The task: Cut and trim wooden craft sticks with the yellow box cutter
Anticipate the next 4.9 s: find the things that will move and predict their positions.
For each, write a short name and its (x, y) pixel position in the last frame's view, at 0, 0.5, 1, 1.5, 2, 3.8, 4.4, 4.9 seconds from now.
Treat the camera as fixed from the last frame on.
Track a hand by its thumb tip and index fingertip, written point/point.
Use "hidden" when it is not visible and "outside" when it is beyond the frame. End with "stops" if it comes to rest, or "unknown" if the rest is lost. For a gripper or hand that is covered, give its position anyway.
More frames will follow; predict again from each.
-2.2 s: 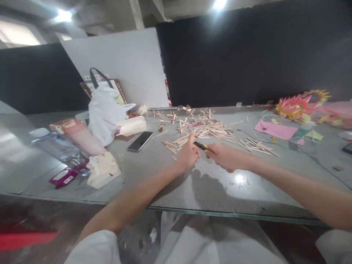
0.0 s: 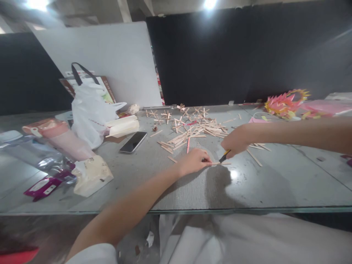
yellow and black box cutter: (225, 155) (229, 155) (232, 157) (233, 159) (226, 155) (233, 158) (224, 156) (220, 158)
right hand: (215, 161)/(219, 152) (217, 159)/(228, 156) (218, 160)/(230, 163) (219, 161)/(228, 164) (214, 157)/(222, 156) (217, 160)/(227, 164) (212, 156)/(218, 154) (208, 156)/(209, 152)

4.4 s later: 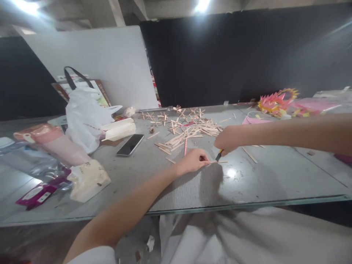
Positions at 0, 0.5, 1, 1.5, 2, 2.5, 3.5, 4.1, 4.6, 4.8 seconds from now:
yellow and black box cutter: (220, 154) (216, 156) (220, 154) (207, 136) (206, 144) stops
wooden craft stick: (217, 162) (217, 163) (217, 162) (189, 137) (187, 136) (187, 136) (188, 137) stops
left hand: (195, 164)/(193, 166) (195, 164)/(193, 166) (195, 160)/(193, 159) (177, 143)/(176, 134) (177, 142)/(174, 129) (179, 143)/(173, 130) (180, 145)/(178, 134) stops
right hand: (208, 155)/(215, 152) (205, 155)/(206, 151) (208, 156)/(214, 150) (192, 142)/(197, 143) (194, 150)/(183, 142) (191, 151)/(184, 145) stops

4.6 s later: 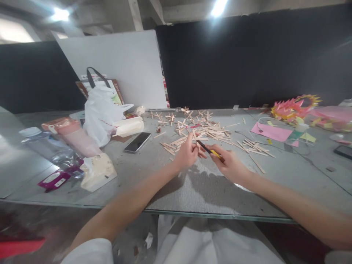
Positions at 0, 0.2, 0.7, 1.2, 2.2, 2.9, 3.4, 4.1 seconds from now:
right hand: (196, 156)/(189, 151) (196, 156)/(189, 151) (196, 156)/(190, 150) (196, 157)/(190, 151) (197, 158)/(190, 150) (195, 157)/(188, 152) (195, 155)/(190, 148) (196, 152)/(191, 143)

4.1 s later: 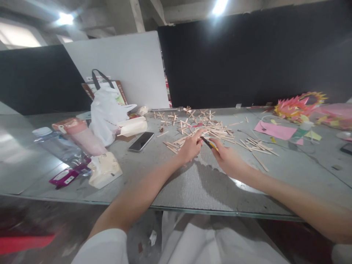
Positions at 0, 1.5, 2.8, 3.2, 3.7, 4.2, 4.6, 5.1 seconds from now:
yellow and black box cutter: (211, 144) (213, 147) (212, 148) (211, 150) (205, 153) (205, 154) (209, 152) (213, 154)
wooden craft stick: (200, 136) (194, 136) (193, 140) (195, 141) (196, 147) (195, 148) (197, 142) (200, 140)
left hand: (185, 141)/(191, 131) (190, 138)/(179, 137) (186, 142)/(181, 145) (186, 146)/(185, 145) (183, 153)/(184, 146) (183, 150)/(184, 147) (185, 149)/(181, 139) (186, 148)/(184, 133)
right hand: (198, 150)/(193, 141) (201, 154)/(194, 139) (199, 153)/(192, 143) (197, 154)/(191, 146) (197, 158)/(188, 150) (195, 157)/(188, 153) (196, 155)/(189, 152) (196, 154)/(192, 147)

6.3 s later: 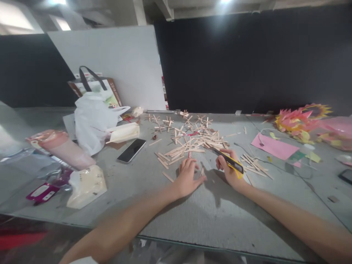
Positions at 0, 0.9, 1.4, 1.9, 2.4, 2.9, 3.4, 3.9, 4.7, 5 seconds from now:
yellow and black box cutter: (230, 162) (221, 159) (220, 159) (220, 160) (220, 160) (218, 161) (215, 158) (212, 157) (203, 166) (203, 165)
left hand: (189, 177)/(184, 171) (188, 184)/(188, 169) (187, 184)/(188, 169) (187, 185)/(188, 169) (187, 185)/(188, 169) (187, 185)/(189, 169) (190, 169)/(188, 169) (190, 168)/(188, 171) (191, 172)/(188, 174) (190, 172)/(187, 173)
right hand: (205, 156)/(206, 153) (194, 162)/(195, 166) (194, 162)/(195, 166) (193, 163)/(194, 167) (194, 163)/(194, 168) (190, 167)/(194, 173) (188, 166)/(195, 173) (189, 167)/(192, 163) (193, 167)/(196, 171) (191, 168)/(193, 172)

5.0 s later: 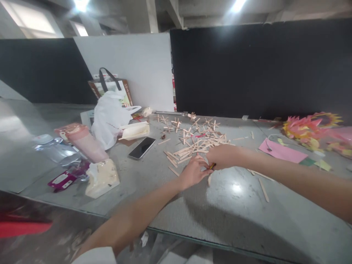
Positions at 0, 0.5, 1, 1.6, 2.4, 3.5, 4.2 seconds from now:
yellow and black box cutter: (212, 166) (213, 168) (215, 170) (216, 169) (215, 169) (215, 172) (222, 173)
left hand: (199, 172)/(195, 173) (197, 189)/(197, 171) stops
right hand: (200, 168)/(202, 171) (204, 166)/(206, 171) (207, 169)/(207, 174) (207, 169)/(206, 173) (204, 168)/(205, 171) (208, 170)/(205, 175) (208, 173)/(205, 176)

